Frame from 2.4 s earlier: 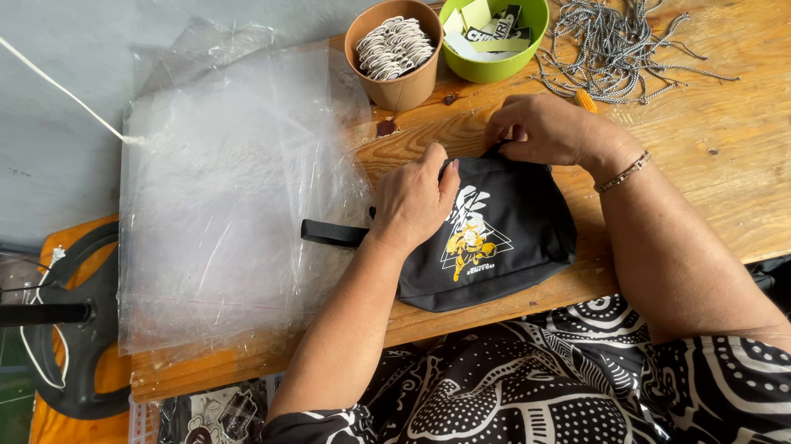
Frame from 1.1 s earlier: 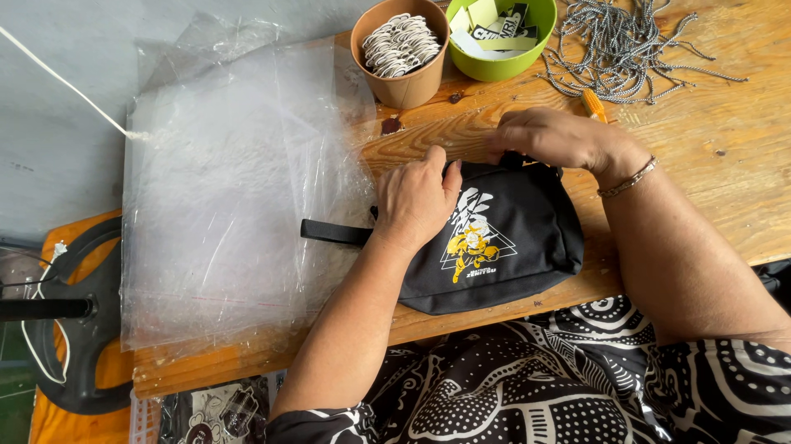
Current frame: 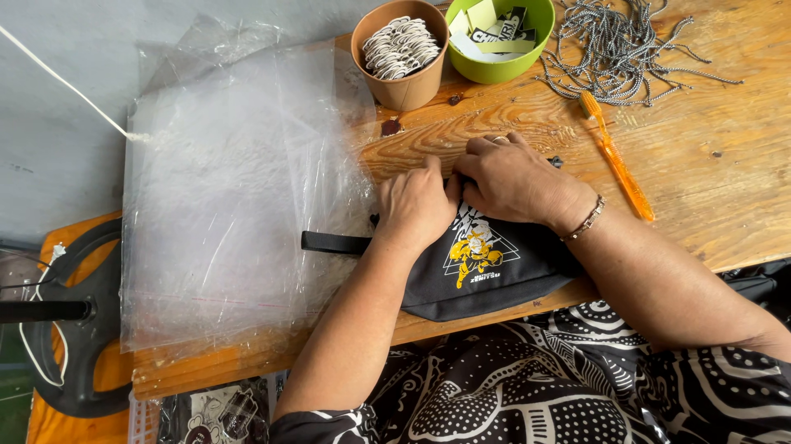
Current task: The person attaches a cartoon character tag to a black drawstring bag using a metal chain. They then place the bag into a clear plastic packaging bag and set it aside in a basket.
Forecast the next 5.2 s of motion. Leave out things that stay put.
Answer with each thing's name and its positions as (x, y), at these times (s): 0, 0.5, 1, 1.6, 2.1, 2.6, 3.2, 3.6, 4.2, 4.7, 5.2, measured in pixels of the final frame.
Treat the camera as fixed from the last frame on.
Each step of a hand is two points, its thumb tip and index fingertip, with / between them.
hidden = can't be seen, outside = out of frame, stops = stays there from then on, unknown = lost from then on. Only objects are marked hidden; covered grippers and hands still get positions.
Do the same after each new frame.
black pouch with yellow and white cartoon print: (476, 243) (477, 243) (481, 235) (460, 205) (459, 204) (464, 204) (461, 192) stops
left hand: (456, 178)/(435, 181) (457, 178)/(438, 183) (455, 176)/(437, 184) (421, 159)/(414, 163) (425, 159)/(418, 150) (481, 161)/(435, 148) (476, 171)/(438, 135) (473, 169)/(441, 134) (472, 168)/(440, 135) (461, 171)/(440, 136) (465, 173)/(441, 134)
right hand: (464, 193)/(466, 181) (464, 195)/(470, 178) (474, 181)/(476, 165) (431, 194)/(437, 141) (420, 224)/(436, 158) (449, 225)/(443, 173) (458, 207)/(451, 149) (462, 194)/(456, 140) (456, 203)/(459, 148) (457, 203)/(483, 150) (485, 198)/(515, 167)

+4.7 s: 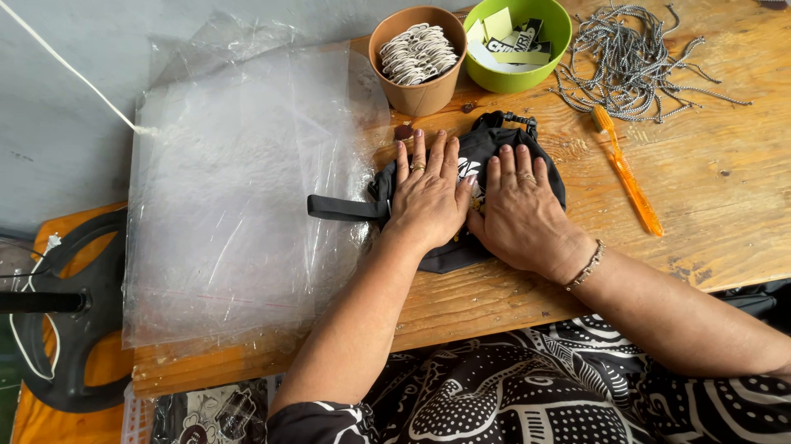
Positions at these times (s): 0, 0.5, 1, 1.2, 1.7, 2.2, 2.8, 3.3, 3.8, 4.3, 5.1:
black pouch with yellow and white cartoon print: (470, 196) (470, 196) (469, 195) (467, 196) (466, 196) (454, 203) (452, 203) (449, 208) (447, 215) stops
left hand: (474, 178)/(453, 143) (477, 180)/(453, 141) (475, 194)/(456, 144) (461, 187)/(441, 144) (464, 200)/(430, 142) (467, 212)/(424, 148) (488, 205)/(469, 150) (481, 172)/(468, 145) (485, 128)/(458, 112) (473, 134)/(458, 113) (490, 141)/(481, 142)
right hand: (467, 210)/(495, 159) (496, 206)/(526, 176) (433, 202)/(453, 138) (442, 195)/(453, 139) (448, 192)/(450, 140) (478, 155)/(479, 138) (503, 138)/(519, 107) (496, 148)/(504, 123) (491, 152)/(498, 126) (492, 152)/(497, 127) (502, 132)/(509, 131)

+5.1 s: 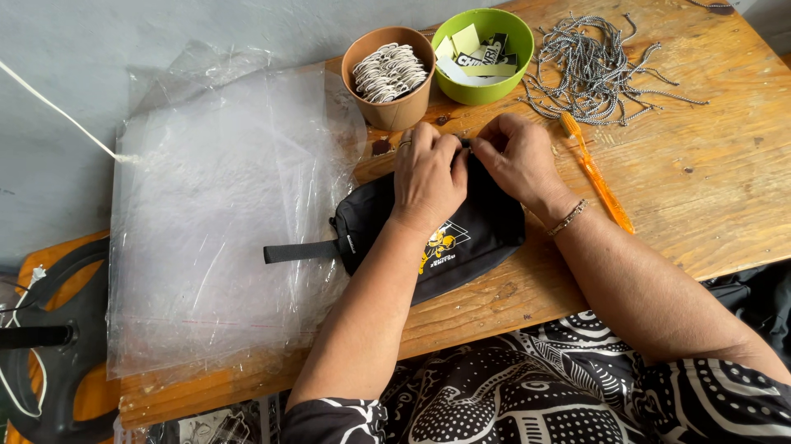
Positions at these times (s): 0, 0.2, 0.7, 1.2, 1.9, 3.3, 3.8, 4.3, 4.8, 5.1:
left hand: (464, 152)/(455, 154) (470, 159)/(455, 162) (472, 165)/(456, 168) (472, 163)/(455, 166) (473, 172)/(459, 180) (478, 169)/(461, 170) (478, 163)/(465, 164) (469, 161)/(461, 162) (471, 162)/(460, 162) (465, 157)/(455, 163)
right hand: (476, 142)/(483, 141) (476, 142)/(482, 142) (476, 143)/(481, 139) (481, 146)/(481, 138) (478, 164)/(480, 167) (468, 148)/(478, 147) (468, 140)/(473, 149) (472, 154)/(471, 146) (474, 156)/(470, 153) (481, 174)/(468, 150)

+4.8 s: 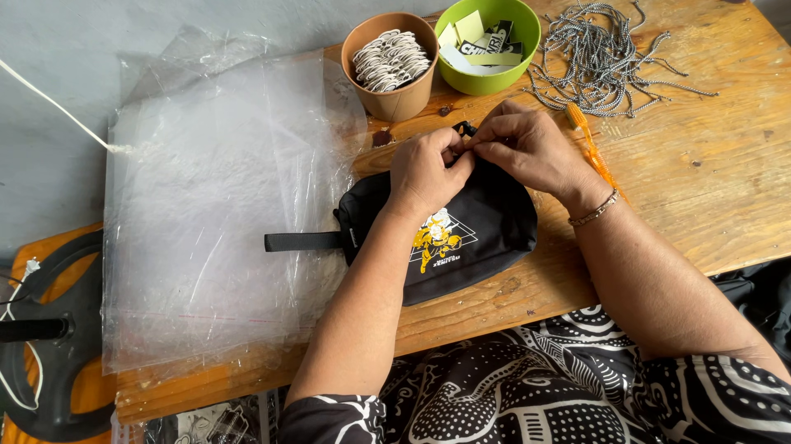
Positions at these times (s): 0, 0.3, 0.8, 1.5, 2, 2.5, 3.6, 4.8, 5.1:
left hand: (474, 154)/(463, 154) (468, 149)/(458, 155) (466, 155)/(460, 156) (456, 153)/(460, 152) (451, 141)/(431, 123) (445, 147)/(437, 138) (449, 143)/(445, 136) (441, 166)/(435, 161) (443, 176)/(435, 167)
right hand: (478, 148)/(474, 145) (485, 167)/(472, 142) (475, 166)/(478, 154) (470, 156)/(477, 151) (464, 153)/(471, 151) (460, 155)/(468, 152) (468, 148)/(480, 149) stops

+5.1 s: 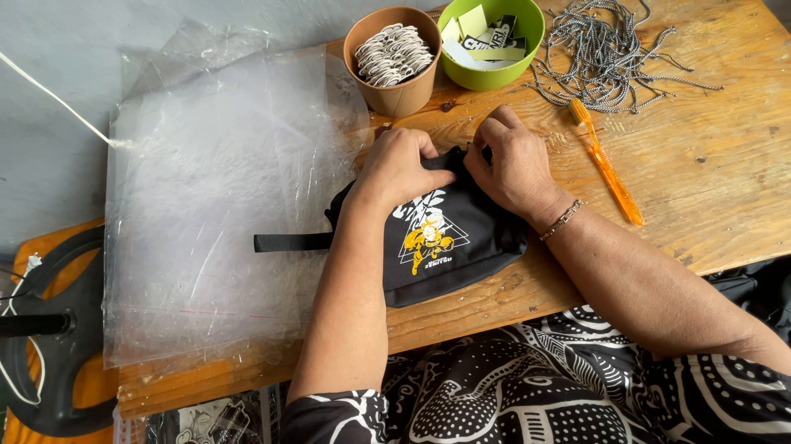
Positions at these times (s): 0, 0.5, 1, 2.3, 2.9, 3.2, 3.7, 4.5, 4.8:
left hand: (445, 172)/(437, 163) (440, 172)/(436, 176) (450, 189)/(439, 188) (446, 180)/(433, 172) (440, 182)/(425, 172) (459, 156)/(459, 125) (458, 157)/(451, 151) (470, 148)/(475, 140) (471, 147)/(472, 141)

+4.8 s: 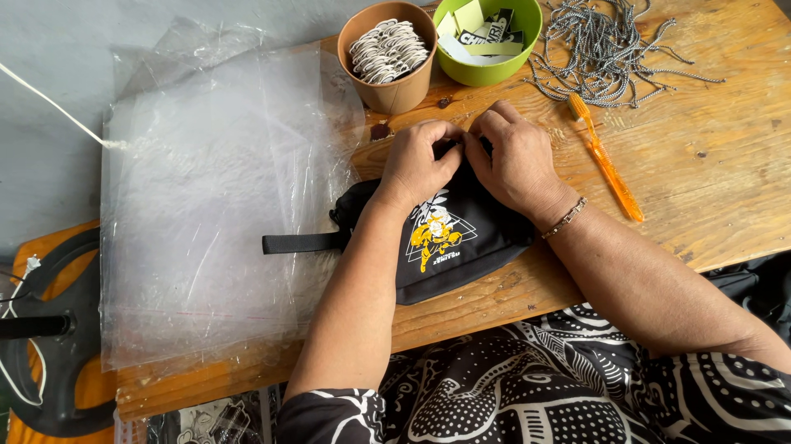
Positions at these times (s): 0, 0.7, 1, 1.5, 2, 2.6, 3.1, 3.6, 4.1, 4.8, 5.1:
white and dark brown bear-shaped tag: hidden hidden hidden hidden hidden hidden hidden hidden hidden (393, 15) (449, 67)
left hand: (468, 144)/(469, 138) (469, 141)/(470, 144) (470, 142)/(457, 151) (469, 144)/(452, 156) (470, 144)/(468, 154) (469, 143)/(472, 151) stops
right hand: (465, 136)/(478, 137) (453, 115)/(460, 110) (423, 79)/(418, 54) (400, 71)/(399, 66) (395, 56)/(414, 52) (402, 58)/(405, 58) (396, 43)/(411, 44) (405, 41)/(416, 44) (403, 47)/(416, 40) outside/(433, 18) (464, 27)/(468, 41)

